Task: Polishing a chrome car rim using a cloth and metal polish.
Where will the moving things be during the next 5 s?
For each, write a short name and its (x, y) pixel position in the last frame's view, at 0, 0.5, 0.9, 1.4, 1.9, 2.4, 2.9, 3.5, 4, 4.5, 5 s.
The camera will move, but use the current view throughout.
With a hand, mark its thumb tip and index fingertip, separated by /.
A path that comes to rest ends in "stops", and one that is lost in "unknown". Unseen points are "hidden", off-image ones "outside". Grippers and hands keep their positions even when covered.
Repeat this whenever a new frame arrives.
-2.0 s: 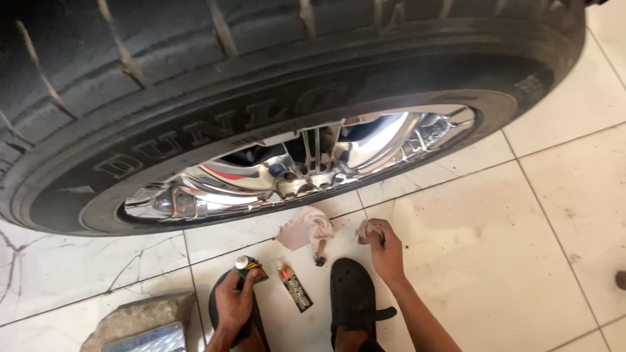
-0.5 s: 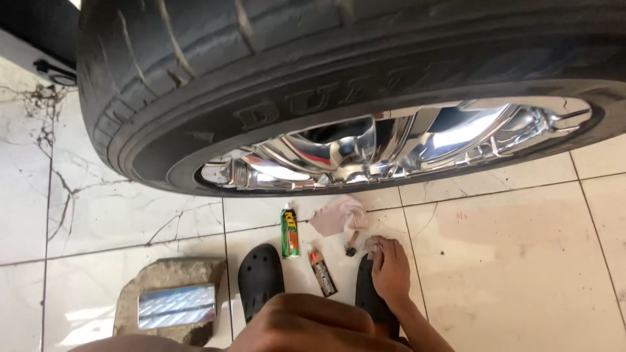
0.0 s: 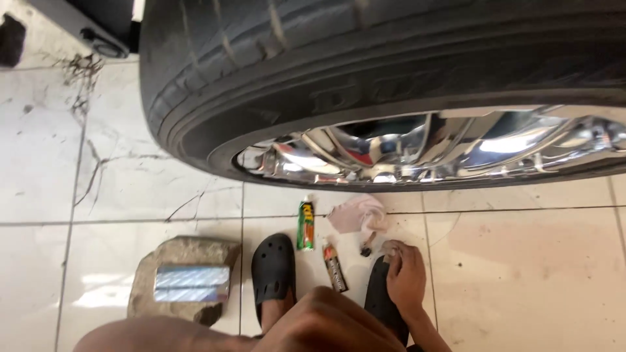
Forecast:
small beige polishing cloth: (391, 249) (391, 255) (395, 254) (397, 253) (386, 251) (411, 258) (409, 252) (404, 267) (405, 271) (411, 265) (398, 266)
right hand: (394, 253)/(393, 246) (394, 254)/(393, 246) (398, 256)/(398, 248) (400, 255)/(400, 246) (380, 262)/(372, 240) (413, 254)/(418, 248) (412, 248)/(417, 245) (411, 252)/(408, 249) (410, 255)/(407, 251) (407, 254)/(411, 246) (388, 263)/(394, 253)

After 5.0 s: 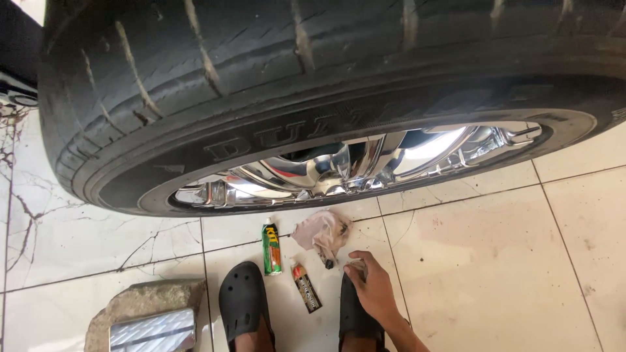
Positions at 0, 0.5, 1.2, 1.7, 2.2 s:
small beige polishing cloth: (357, 268) (352, 264) (353, 267) (356, 270) (396, 251)
right hand: (348, 266)/(353, 255) (347, 266)/(353, 252) (347, 270)/(355, 256) (346, 271)/(353, 256) (408, 239)/(401, 240)

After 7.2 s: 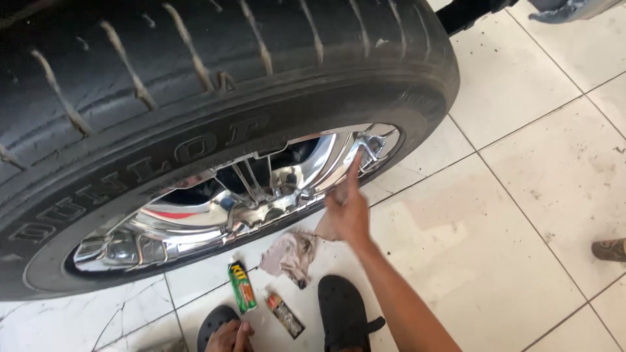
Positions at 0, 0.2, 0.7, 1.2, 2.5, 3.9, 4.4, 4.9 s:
small beige polishing cloth: (330, 224) (314, 227) (322, 212) (326, 202) (331, 199) (326, 230) (314, 231) (334, 231)
left hand: (246, 328)/(247, 322) (244, 320)/(245, 328) (245, 334)/(243, 341) (251, 313)/(254, 329) (239, 275)/(306, 264) (242, 304)/(216, 296) (238, 307)/(212, 299) (236, 311)/(211, 302)
right hand: (326, 199)/(360, 159) (317, 206)/(353, 165) (314, 210)/(343, 168) (321, 199)/(329, 164) (326, 197)/(338, 157) (323, 206)/(332, 167) (317, 215)/(336, 173) (336, 197)/(354, 153)

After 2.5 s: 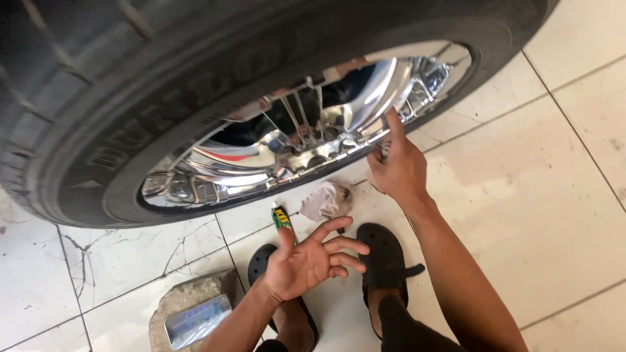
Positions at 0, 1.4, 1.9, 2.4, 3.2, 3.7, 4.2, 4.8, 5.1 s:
small beige polishing cloth: (380, 154) (371, 187) (359, 188) (382, 189) (356, 183) (345, 196) (368, 179) (352, 213) (335, 219)
left hand: (281, 225)/(350, 221) (282, 256)/(258, 247) (278, 258)/(254, 249) (276, 262)/(253, 252) (273, 266)/(250, 256) (273, 264)/(250, 255) (275, 264)/(251, 255) (271, 259)/(248, 252) (273, 258)/(251, 249)
right hand: (374, 151)/(392, 104) (370, 162)/(383, 117) (363, 170)/(389, 123) (385, 152)/(412, 99) (361, 155)/(412, 116) (351, 173)/(381, 136) (365, 162)/(407, 122) (362, 180)/(402, 128) (338, 195)/(357, 158)

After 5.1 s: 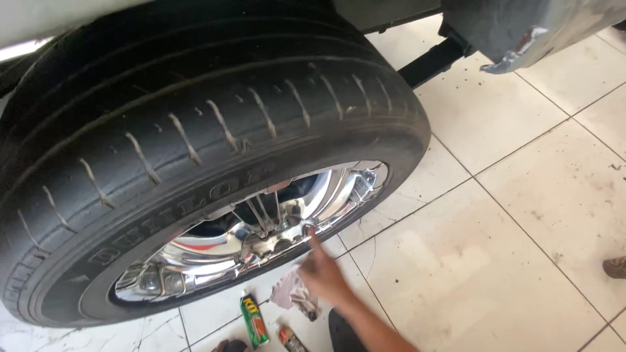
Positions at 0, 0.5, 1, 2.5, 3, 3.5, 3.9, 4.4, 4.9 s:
small beige polishing cloth: (307, 279) (303, 274) (304, 288) (312, 273) (289, 295) (311, 268) (320, 265) (339, 278) (319, 300)
right hand: (309, 256)/(321, 220) (306, 243)/(344, 203) (299, 259)/(322, 216) (306, 259)/(322, 219) (290, 268)/(316, 217) (308, 255)/(323, 217) (313, 247)/(323, 211) (340, 259)/(334, 229) (313, 296)/(302, 272)

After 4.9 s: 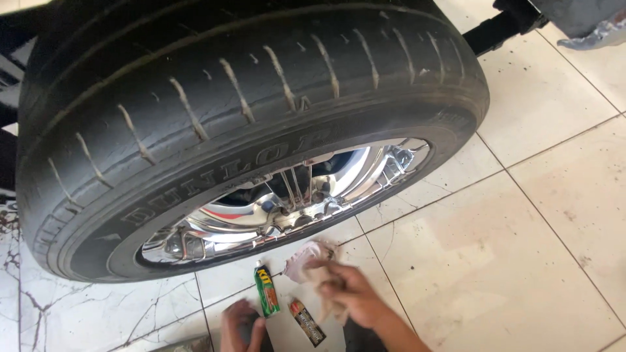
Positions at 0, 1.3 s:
left hand: (262, 319)/(244, 302) (284, 334)/(285, 331)
right hand: (322, 287)/(312, 262) (288, 348)/(293, 342)

